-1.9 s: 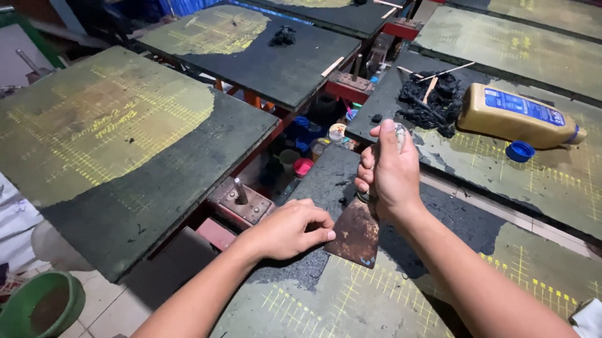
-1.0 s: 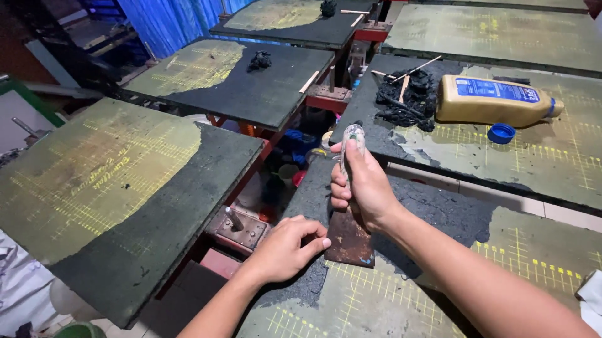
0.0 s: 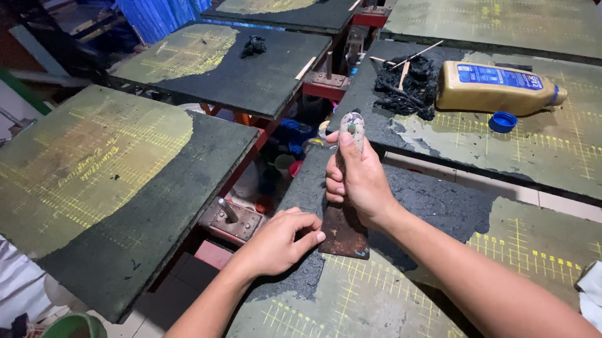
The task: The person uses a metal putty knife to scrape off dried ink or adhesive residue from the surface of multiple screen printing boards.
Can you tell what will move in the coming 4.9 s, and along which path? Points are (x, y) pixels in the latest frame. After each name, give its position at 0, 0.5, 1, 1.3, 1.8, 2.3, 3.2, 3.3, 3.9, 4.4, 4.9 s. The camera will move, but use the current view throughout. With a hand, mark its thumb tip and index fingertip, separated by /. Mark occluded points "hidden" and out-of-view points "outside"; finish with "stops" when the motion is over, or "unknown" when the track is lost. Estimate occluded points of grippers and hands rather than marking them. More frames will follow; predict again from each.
left hand: (323, 235)/(315, 239) (321, 232)/(320, 237) (320, 239)/(313, 242) (318, 236)/(313, 240) (316, 237)/(309, 242) (316, 234)/(309, 239) (315, 240)/(306, 245) (316, 241)/(307, 244) (315, 240)/(308, 244) (312, 238)/(308, 241) (308, 238)/(302, 242)
right hand: (342, 133)/(329, 142) (354, 126)/(333, 134) (353, 133)/(337, 146) (353, 131)/(337, 145) (350, 132)/(333, 145) (349, 131)/(331, 145) (327, 152)/(332, 156) (328, 149)/(335, 155) (326, 149)/(330, 152) (332, 145)/(338, 151) (326, 155)/(333, 154)

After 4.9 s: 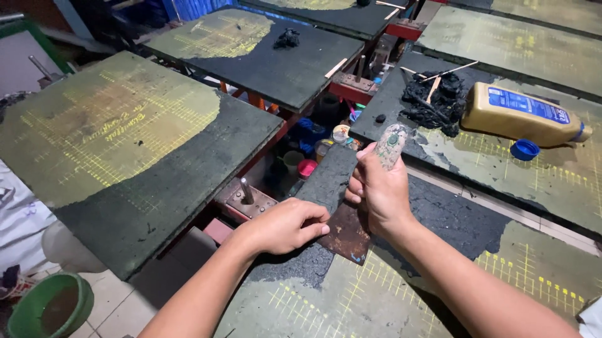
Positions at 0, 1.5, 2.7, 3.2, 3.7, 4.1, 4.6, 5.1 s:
rusty metal putty knife with paint-crusted handle: (363, 198) (388, 182) (382, 203) (376, 205) (400, 235) (402, 245) (399, 247) (418, 230)
left hand: (323, 230)/(316, 233) (326, 210)/(328, 211) (328, 282)/(343, 246) (329, 277)/(333, 259) (328, 283)/(340, 259) (325, 274)/(326, 265) (319, 269)/(330, 246) (321, 269)/(333, 241)
right hand: (356, 152)/(363, 152) (401, 123)/(393, 130) (387, 150)/(391, 161) (395, 148)/(379, 161) (426, 217)/(415, 215) (416, 237)/(411, 236) (411, 235)/(407, 240) (444, 212)/(431, 217)

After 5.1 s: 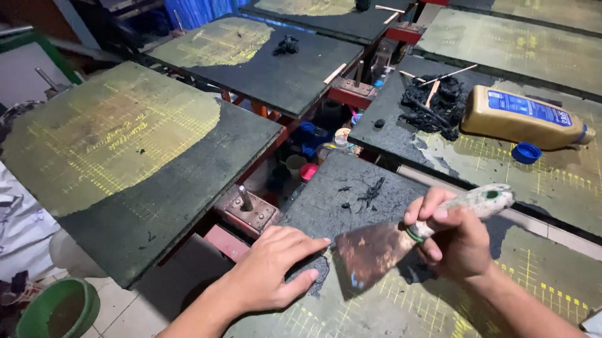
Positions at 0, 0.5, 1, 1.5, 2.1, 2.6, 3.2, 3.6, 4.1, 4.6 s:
rusty metal putty knife with paint-crusted handle: (411, 233) (396, 256) (390, 250) (401, 242) (389, 252) (387, 251) (392, 256) (388, 254) (388, 256) (404, 246)
left hand: (315, 273)/(328, 244) (317, 279)/(321, 266) (302, 260)/(318, 252) (300, 263)/(320, 241) (301, 265)/(319, 255) (298, 257)/(318, 241) (306, 266)/(320, 256) (307, 266)/(316, 259) (309, 268)/(316, 257) (313, 278)/(331, 268)
right hand: (436, 215)/(424, 220) (405, 248)/(402, 250) (403, 239)/(396, 243) (415, 228)/(410, 230) (400, 241)/(396, 245) (399, 238)/(396, 240) (404, 247)/(401, 255) (396, 240)/(395, 246) (395, 242)/(394, 248) (418, 228)/(414, 237)

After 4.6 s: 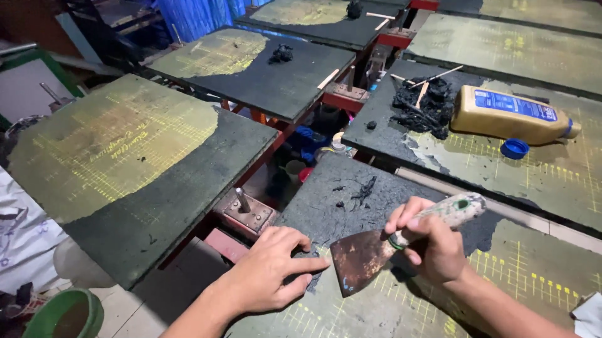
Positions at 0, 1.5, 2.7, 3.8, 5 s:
rusty metal putty knife with paint-crusted handle: (396, 241) (377, 253) (388, 254) (383, 255) (368, 279)
left hand: (310, 276)/(327, 266) (292, 251)/(315, 241) (308, 277)/(315, 266) (284, 248)/(308, 224) (302, 298)/(320, 272)
right hand: (408, 224)/(405, 232) (380, 237)/(381, 247) (390, 243)/(389, 249) (385, 259)/(376, 254) (381, 324)/(371, 291)

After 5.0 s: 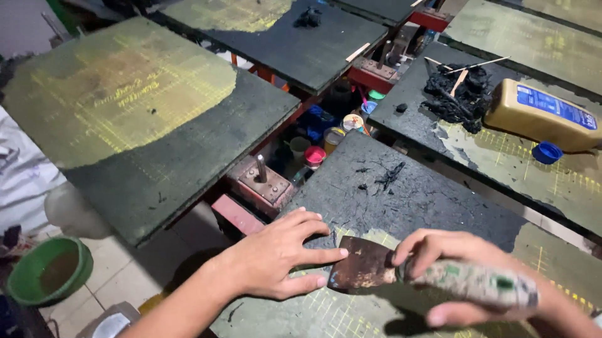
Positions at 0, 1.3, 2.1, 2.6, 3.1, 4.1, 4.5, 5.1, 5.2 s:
rusty metal putty knife with paint-crusted handle: (409, 272) (409, 290) (399, 293) (404, 296) (401, 301) (384, 316) (386, 312) stops
left hand: (324, 280)/(344, 256) (312, 264)/(330, 246) (312, 262)/(329, 246) (310, 261)/(329, 244) (310, 261)/(327, 245) (339, 225)/(346, 216) (337, 229)/(346, 220) stops
right hand: (423, 320)/(411, 285) (415, 311)/(401, 299) (402, 328)/(399, 307) (394, 313)/(389, 305) (410, 326)/(394, 310) outside/(382, 324) (383, 333)/(377, 321) (389, 331)/(378, 312) (389, 330)/(382, 317)

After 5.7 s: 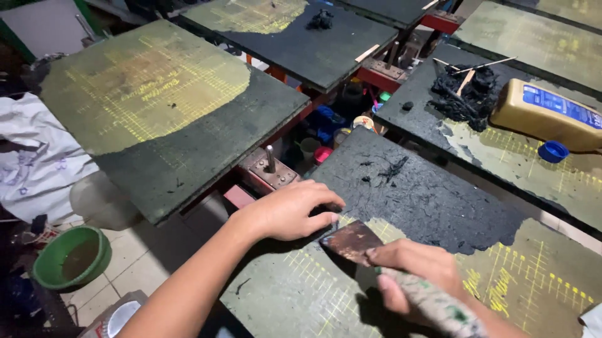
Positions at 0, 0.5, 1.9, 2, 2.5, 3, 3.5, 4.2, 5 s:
rusty metal putty knife with paint-crusted handle: (386, 270) (380, 295) (374, 289) (374, 287) (380, 270) (378, 287) (381, 274) (389, 301) (401, 230)
left hand: (336, 217)/(343, 210) (309, 250)/(325, 223) (333, 207)/(340, 202) (333, 206)/(340, 202) (331, 206)/(339, 204) (332, 211)/(338, 206) (332, 212)/(338, 207) (332, 212)/(339, 207) (349, 270)/(369, 226)
right hand: (379, 280)/(374, 262) (369, 317)/(372, 306) (367, 304)/(369, 294) (367, 304)/(367, 292) (380, 280)/(372, 270) (365, 307)/(367, 292) (367, 299)/(374, 288) (396, 301)/(414, 306) (403, 238)/(405, 204)

